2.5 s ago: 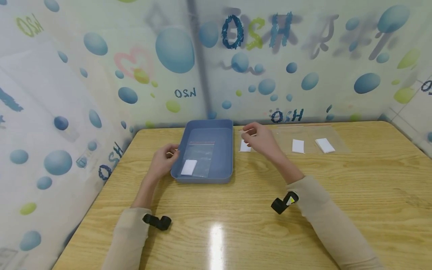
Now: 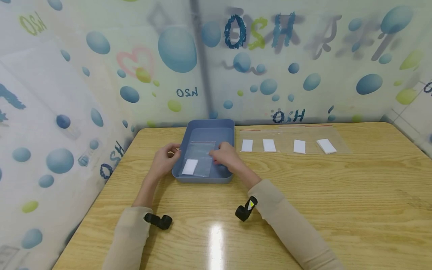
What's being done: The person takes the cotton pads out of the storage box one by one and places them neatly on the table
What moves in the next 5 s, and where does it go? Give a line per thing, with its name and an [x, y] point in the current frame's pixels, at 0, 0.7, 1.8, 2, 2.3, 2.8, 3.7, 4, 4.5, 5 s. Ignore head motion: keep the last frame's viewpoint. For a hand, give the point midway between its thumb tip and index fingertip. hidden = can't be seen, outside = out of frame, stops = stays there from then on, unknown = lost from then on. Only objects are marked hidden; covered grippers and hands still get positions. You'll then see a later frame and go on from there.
clear zip bag with white cotton pad: [199, 159] [199, 159] [198, 156] [198, 154] [199, 152] [203, 148] [213, 146] [219, 145] [227, 147] [237, 147]
right hand: [211, 150] [205, 153] [201, 149] [201, 147] [200, 144] [203, 140] [217, 135] [223, 135] [233, 135] [244, 135]

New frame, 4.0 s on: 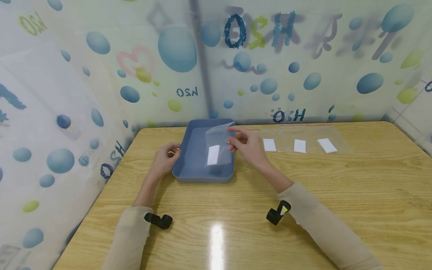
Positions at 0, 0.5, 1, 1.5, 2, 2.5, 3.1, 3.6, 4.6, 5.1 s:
clear zip bag with white cotton pad: [219, 145] [227, 146] [237, 146] [246, 149] [256, 153] [261, 165] [266, 173] [269, 175] [265, 173] [265, 173]
right hand: [223, 134] [233, 135] [244, 134] [253, 136] [263, 142] [266, 152] [272, 166] [277, 171] [275, 168] [276, 166]

